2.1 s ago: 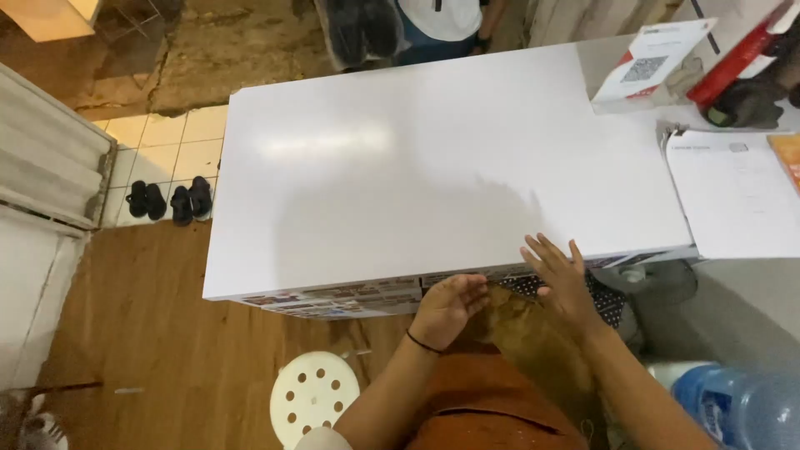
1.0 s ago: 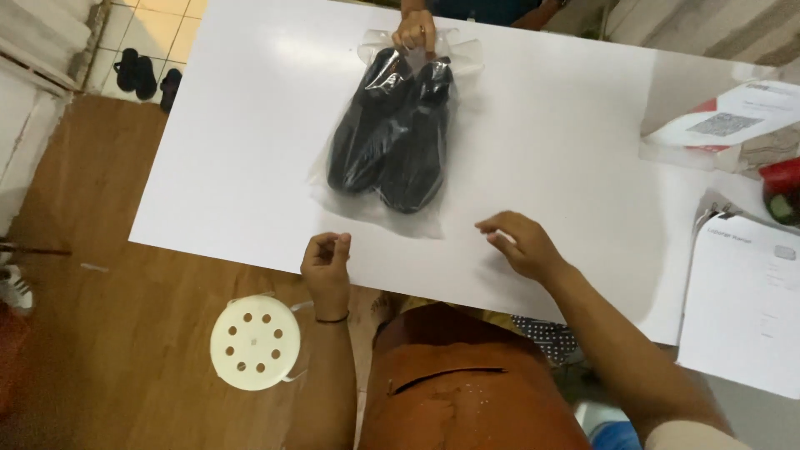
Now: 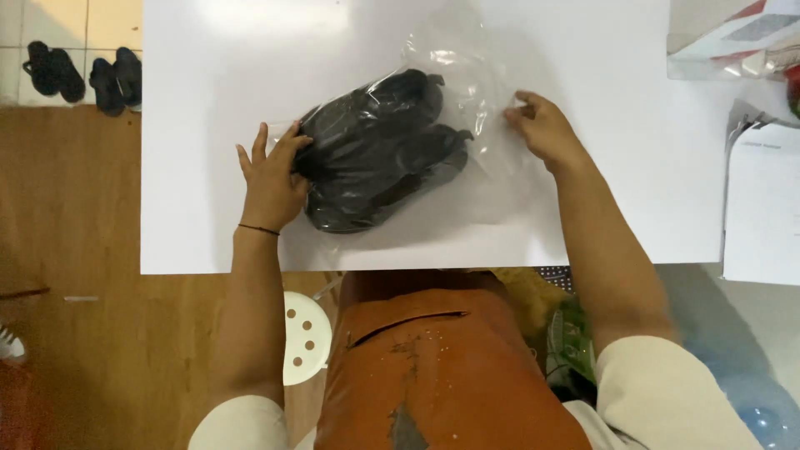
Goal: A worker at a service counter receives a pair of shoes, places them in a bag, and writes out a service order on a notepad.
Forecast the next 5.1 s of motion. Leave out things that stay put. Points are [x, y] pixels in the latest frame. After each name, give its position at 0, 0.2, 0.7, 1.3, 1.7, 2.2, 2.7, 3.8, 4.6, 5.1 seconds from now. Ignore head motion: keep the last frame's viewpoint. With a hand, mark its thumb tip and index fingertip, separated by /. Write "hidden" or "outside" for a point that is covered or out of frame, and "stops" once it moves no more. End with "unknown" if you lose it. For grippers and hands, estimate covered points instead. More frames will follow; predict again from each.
pair of black sneakers: [379, 150] [379, 148] [371, 154] [371, 154] [371, 154] [371, 154] [371, 154] [377, 149] [373, 165] [386, 184]
clear printed plastic bag: [406, 138] [410, 139] [421, 149] [425, 156] [415, 166] [409, 158] [410, 158] [407, 148] [405, 167] [409, 185]
left hand: [300, 183]/[311, 144] [319, 159]/[325, 120] [505, 183]/[495, 182] [496, 183]/[487, 191] [383, 181]/[377, 175] [515, 204]/[473, 161] [484, 167]/[479, 172] [304, 129]/[300, 135] [273, 140]/[282, 142] [265, 99]/[277, 122]
right hand: [503, 112]/[517, 95] [512, 135]/[515, 125] [507, 162]/[522, 164] [538, 158]/[568, 137] [572, 196]/[592, 162] [494, 186]/[496, 181] [493, 201]/[488, 175] [461, 196]/[443, 195] [469, 156]/[449, 175] [459, 246]/[450, 228]

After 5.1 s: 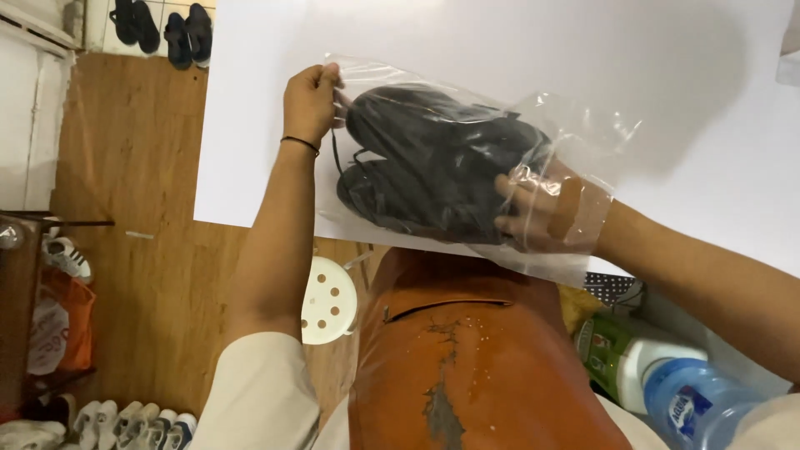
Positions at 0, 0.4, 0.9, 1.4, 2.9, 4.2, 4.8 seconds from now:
pair of black sneakers: [440, 165] [455, 171] [516, 183] [543, 167] [518, 154] [505, 146] [505, 146]
clear printed plastic bag: [465, 169] [411, 162] [327, 160] [311, 156] [321, 134] stops
left hand: [335, 66]/[343, 90] [277, 63]/[280, 81] [211, 64]/[205, 79] [373, 167]/[351, 136] [493, 127]/[489, 108] [629, 176]/[638, 174] [699, 219]/[689, 212]
right hand: [508, 238]/[502, 219] [519, 250]/[533, 225] [591, 230]/[604, 210] [629, 194]/[622, 167] [535, 105]/[520, 105] [757, 201]/[775, 185] outside

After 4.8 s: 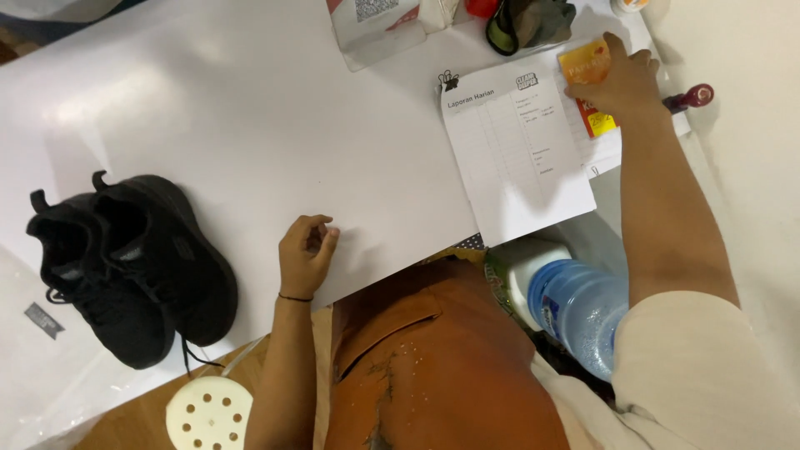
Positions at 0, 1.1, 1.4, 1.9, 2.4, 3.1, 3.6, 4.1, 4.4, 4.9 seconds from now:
receipt pad with orange cover: [592, 87] [190, 319] [177, 319] [152, 349] [165, 340] [216, 347] [240, 285] [161, 384] [197, 339] [198, 306]
left hand: [334, 229]/[332, 223] [217, 259]/[282, 236] [215, 252]/[278, 236] [225, 281]/[202, 257] [268, 335]/[258, 328] [326, 296]/[328, 282] [292, 285]/[295, 274] [226, 258]/[225, 262] [216, 227]/[216, 226] [206, 181]/[208, 173]
right hand: [567, 89]/[606, 37] [306, 315]/[295, 287] [306, 296]/[298, 295] [300, 252]/[289, 252] [273, 212]/[271, 178] [228, 245]/[238, 223] [306, 174]/[317, 184] [302, 221]/[299, 206] [282, 266]/[265, 238] [282, 251]/[258, 227]

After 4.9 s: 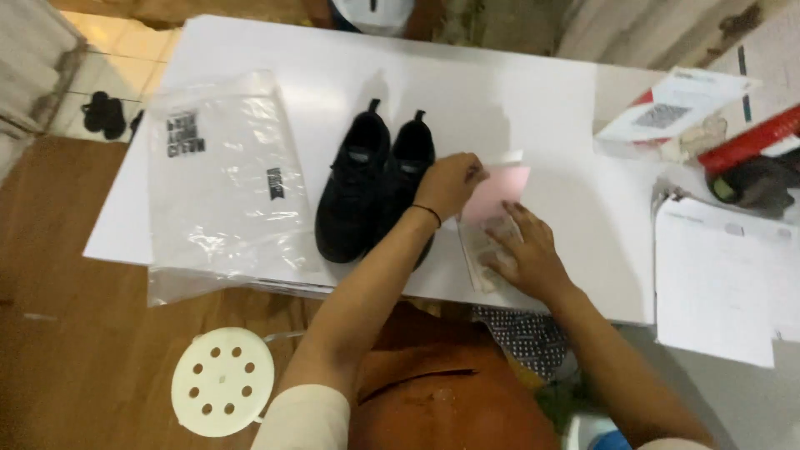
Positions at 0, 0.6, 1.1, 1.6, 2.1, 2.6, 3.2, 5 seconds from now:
receipt pad with orange cover: [492, 240] [498, 250] [504, 250] [495, 235] [496, 232] [510, 247] [523, 259] [525, 270]
left hand: [484, 174]/[481, 170] [494, 185]/[484, 174] [503, 270]/[505, 227] [480, 202]/[486, 197] [482, 204]/[488, 203] [501, 154]/[488, 196] [504, 214]/[516, 197] [516, 247]/[523, 216]
right hand: [486, 255]/[489, 226] [501, 238]/[530, 216] [501, 251]/[522, 231] [482, 260]/[491, 243] [480, 257]/[488, 240] [536, 249]/[555, 219] [524, 249]/[517, 220] unknown

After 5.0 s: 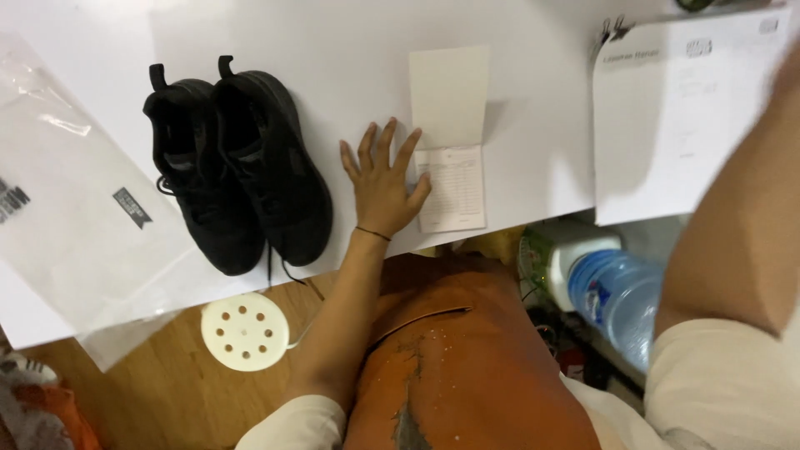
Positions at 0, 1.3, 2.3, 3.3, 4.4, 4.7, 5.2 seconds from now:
black and clear ballpoint pen: hidden [469, 169] [473, 177] [476, 183] [472, 188] [472, 189] [484, 183]
left hand: [422, 175]/[419, 134] [423, 257]/[427, 225] [408, 224]/[421, 222] [416, 224]/[421, 222] [409, 225]/[421, 222] stops

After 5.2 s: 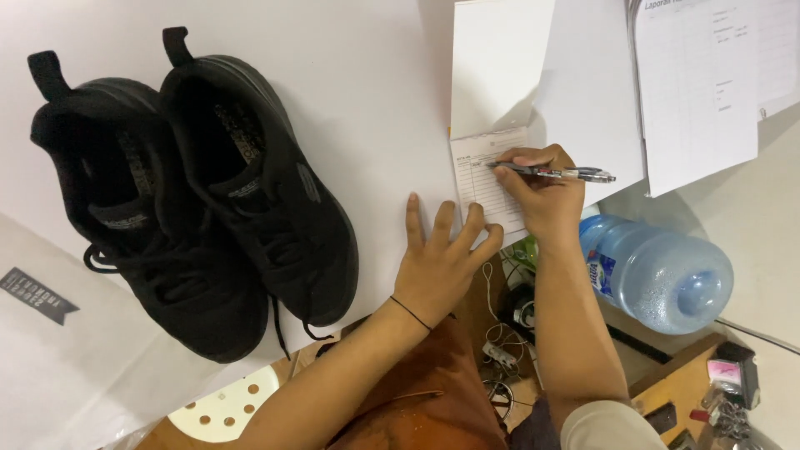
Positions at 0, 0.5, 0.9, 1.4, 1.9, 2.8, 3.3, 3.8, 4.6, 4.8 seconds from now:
black and clear ballpoint pen: [551, 171] [548, 170] [549, 173] [553, 174] [549, 178] [547, 176] [588, 163] [574, 163] stops
right hand: [495, 169]/[522, 168] [492, 167]/[518, 165] [495, 165]/[520, 168] [497, 164]/[521, 169] [499, 164]/[520, 171] [490, 170]/[514, 172] [528, 155]/[557, 156] [520, 157]/[545, 158] stops

